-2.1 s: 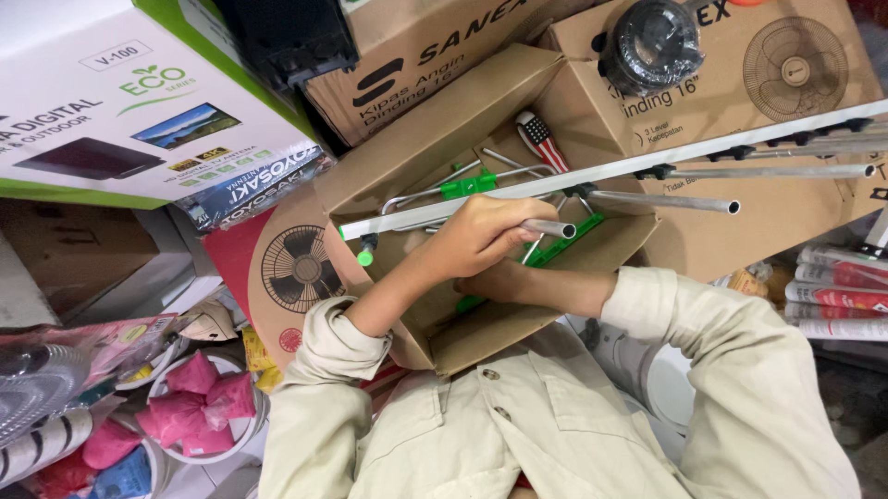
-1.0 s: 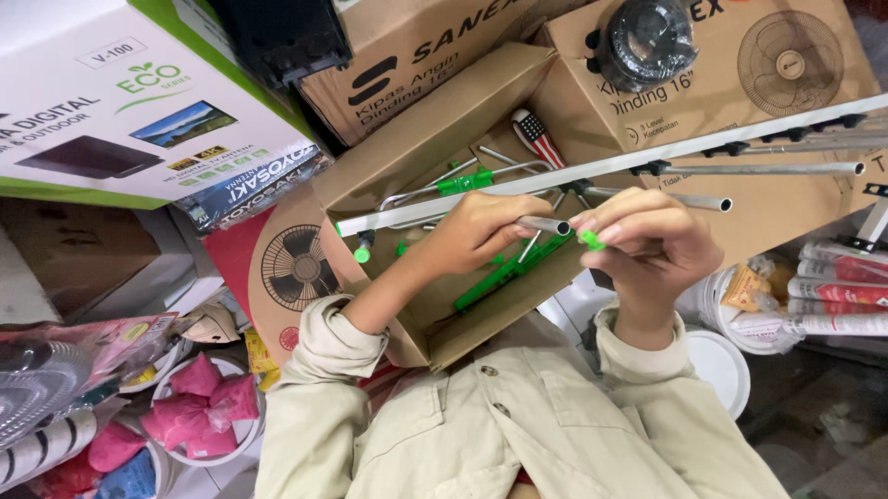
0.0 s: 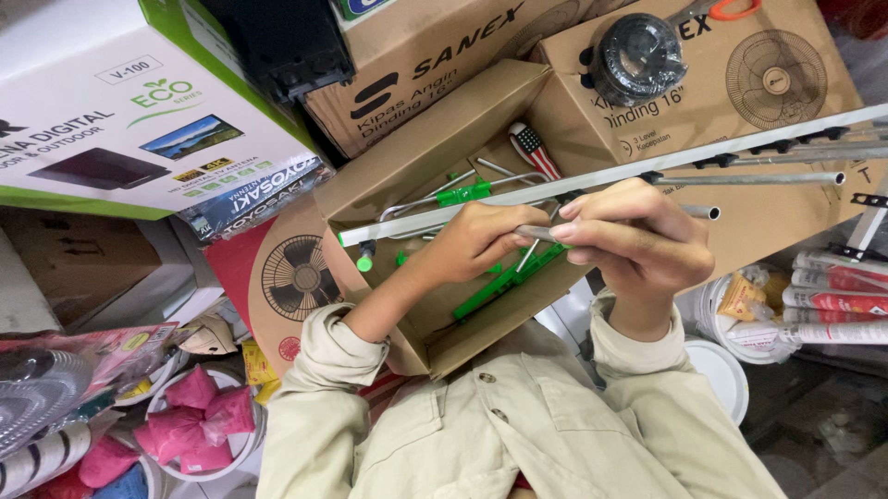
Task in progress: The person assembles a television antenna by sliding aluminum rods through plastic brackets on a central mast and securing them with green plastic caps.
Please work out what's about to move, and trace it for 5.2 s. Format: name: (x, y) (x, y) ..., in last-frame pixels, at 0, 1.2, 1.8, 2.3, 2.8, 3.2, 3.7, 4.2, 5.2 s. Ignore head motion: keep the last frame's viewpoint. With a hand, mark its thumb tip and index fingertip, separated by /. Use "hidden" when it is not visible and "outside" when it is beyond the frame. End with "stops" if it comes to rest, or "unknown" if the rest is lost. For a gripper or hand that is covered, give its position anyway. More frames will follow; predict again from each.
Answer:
aluminum TV antenna: (645, 166) (640, 165) (639, 163) (640, 165) (634, 154) (630, 146) (630, 139) (646, 126) (665, 159)
green plastic end cap: hidden (558, 238) hidden hidden (533, 185) (517, 159) (489, 138) (460, 94) outside
left hand: (530, 241)/(546, 223) (528, 241)/(536, 228) (528, 238)/(541, 220) (524, 236)/(544, 204) (520, 216)/(535, 209) (510, 198)/(525, 199) (499, 183)/(517, 182) (488, 152)/(505, 148) (480, 127)/(449, 85)
right hand: (554, 251)/(569, 221) (538, 234)/(560, 219) (540, 220)/(556, 213) (538, 219)/(558, 210) (608, 206)/(611, 202) (623, 178)/(625, 169) (638, 152)/(643, 136) (672, 127)/(682, 107) (701, 148)/(726, 140)

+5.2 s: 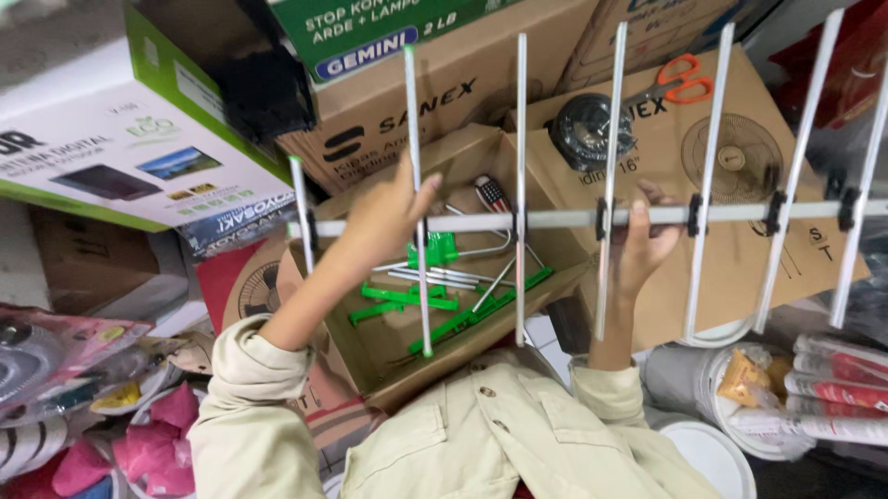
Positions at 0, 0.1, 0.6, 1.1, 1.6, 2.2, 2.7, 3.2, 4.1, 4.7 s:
aluminum TV antenna: (604, 218) (600, 217) (568, 212) (556, 210) (562, 215) (531, 211) (525, 197) stops
green plastic end cap: (409, 49) (414, 79) (393, 132) (385, 136) (378, 145) (363, 169) (357, 178) stops
left hand: (435, 183)/(411, 146) (440, 187)/(406, 141) (430, 211)/(388, 148) (498, 259)/(516, 208) (470, 256)/(510, 219) (451, 256)/(483, 215) (450, 248)/(479, 206) stops
right hand: (640, 209)/(662, 203) (635, 207)/(665, 194) (597, 196)/(622, 185) (585, 194)/(610, 186) (596, 197)/(614, 191) (575, 235)/(581, 219) (532, 309)/(506, 302) (511, 300)/(491, 299) (512, 293)/(505, 289) (518, 305)/(513, 305)

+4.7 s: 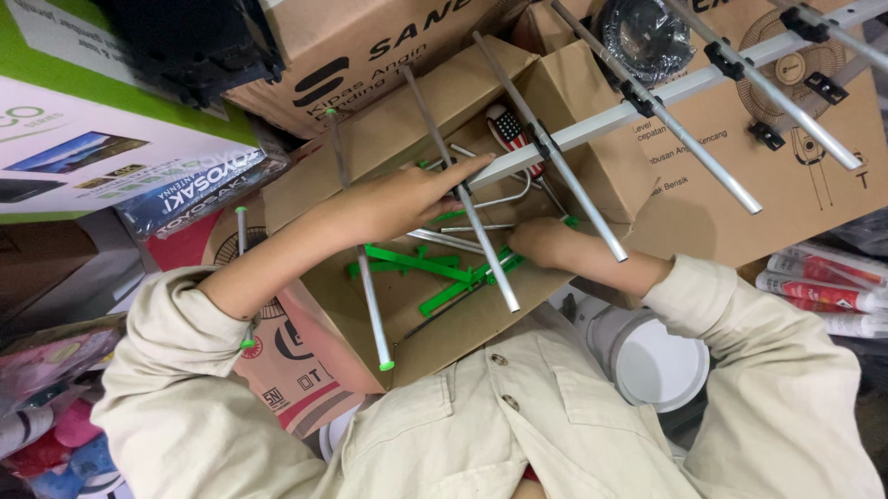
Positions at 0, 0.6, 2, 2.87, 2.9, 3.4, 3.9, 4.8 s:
right hand: (525, 247)/(520, 246) (519, 241)/(515, 243) (501, 249)/(488, 238) (515, 311)/(529, 305) (513, 311)/(528, 305) (515, 315)/(518, 285) (513, 313)/(505, 289) (504, 304)/(502, 290)

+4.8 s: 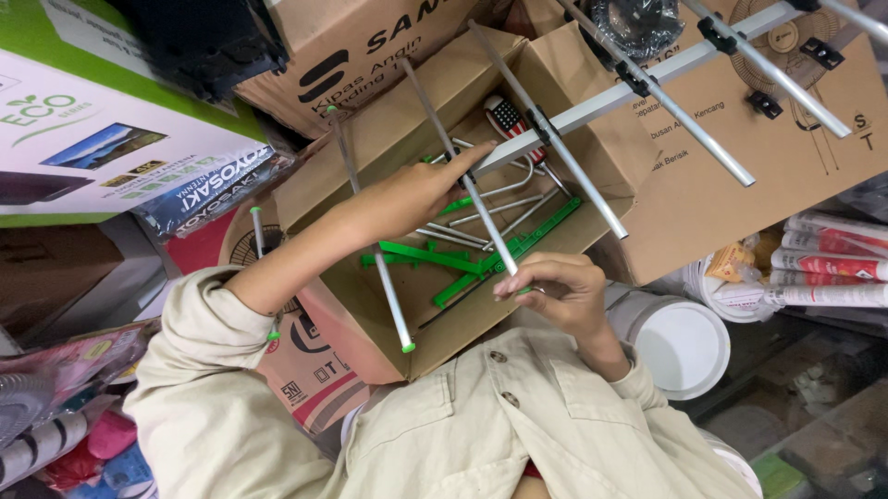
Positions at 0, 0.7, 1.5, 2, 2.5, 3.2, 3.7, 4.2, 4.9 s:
aluminum TV antenna: (541, 132) (540, 138) (541, 139) (563, 149) (593, 133) (601, 118) (596, 108) (588, 112) (571, 116)
green plastic end cap: (332, 109) (333, 116) (331, 118) (321, 85) (301, 60) (264, 13) (297, 109) (359, 174) (297, 164)
green plastic end cap: (523, 290) (519, 295) (523, 293) (537, 325) (502, 270) hidden hidden hidden hidden
left hand: (461, 197)/(487, 143) (459, 203)/(487, 150) (458, 203)/(489, 149) (441, 211)/(505, 158) (454, 191)/(547, 158) (497, 181)/(490, 92) (504, 177)/(506, 119) (496, 172)/(510, 134) (486, 175)/(494, 131)
right hand: (516, 294)/(513, 280) (525, 295)/(513, 287) (610, 167)/(591, 130) (630, 125)/(634, 101) (663, 121)/(668, 85) (701, 98)/(685, 52) (695, 87)/(681, 39) (661, 88)/(643, 48) (569, 183)/(564, 167)

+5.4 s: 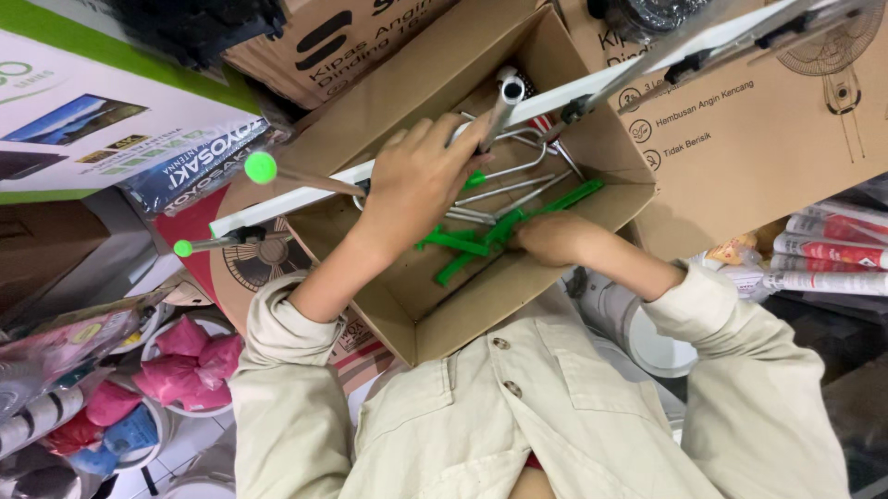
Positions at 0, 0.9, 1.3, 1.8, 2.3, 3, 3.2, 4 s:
aluminum TV antenna: (576, 93) (582, 111) (587, 115) (577, 105) (590, 114) (592, 112) (596, 116) (613, 108)
green plastic end cap: (259, 168) (312, 240) (352, 249) (322, 185) (368, 228) (364, 208) (381, 219) (401, 188)
green plastic end cap: hidden hidden hidden hidden hidden (736, 181) (740, 162) (761, 73)
left hand: (482, 163)/(492, 111) (484, 165)/(514, 121) (493, 174)/(525, 129) (482, 159)/(508, 111) (490, 171)/(528, 120) (503, 164)/(526, 122) (500, 165)/(533, 123) (405, 187)/(421, 184)
right hand: (531, 250)/(514, 250) (511, 247)/(498, 249) (499, 240)/(496, 238) (502, 244)/(497, 242) (518, 228)/(515, 208) (734, 183)/(761, 176) (721, 155)/(739, 141) (772, 88)/(792, 68)

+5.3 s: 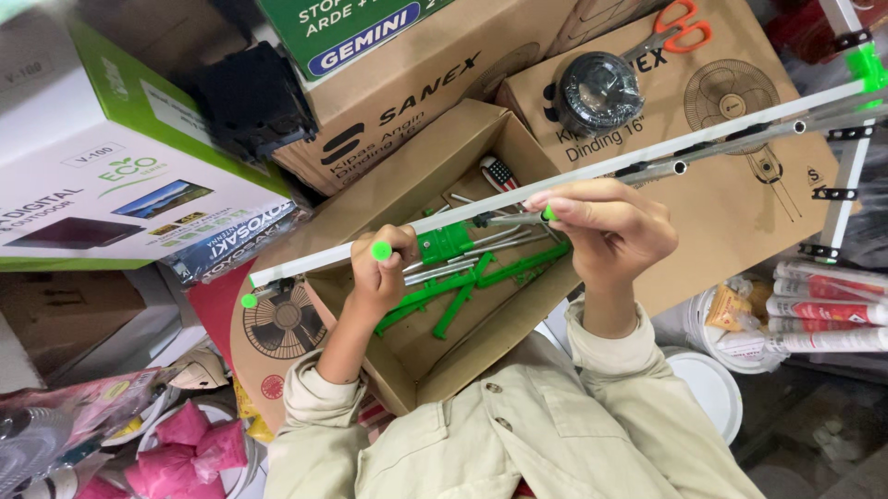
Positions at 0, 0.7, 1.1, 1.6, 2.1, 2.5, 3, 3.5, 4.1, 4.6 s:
green plastic end cap: (382, 251) (381, 250) (380, 250) (383, 257) (382, 255) (370, 245) (367, 216) (352, 238) (356, 266) (341, 287)
green plastic end cap: (548, 213) (545, 217) (546, 218) (547, 219) (548, 220) (537, 208) (542, 174) (539, 190) (548, 216) (535, 248)
left hand: (394, 254)/(405, 252) (393, 253)/(405, 252) (392, 255)/(404, 254) (396, 256)/(408, 255) (395, 256)/(406, 254) (386, 251)/(403, 248) (392, 255)/(372, 251) (573, 246)/(573, 242) (536, 218)/(543, 182) (514, 221)/(531, 184)
right hand: (557, 198)/(562, 202) (528, 221)/(554, 206) (536, 215)/(547, 207) (537, 220)/(554, 212) (615, 236)/(655, 205) (573, 195)/(570, 159) (551, 182)/(548, 170) (549, 185)/(542, 173) (548, 196)/(544, 180) (568, 229)/(585, 215)

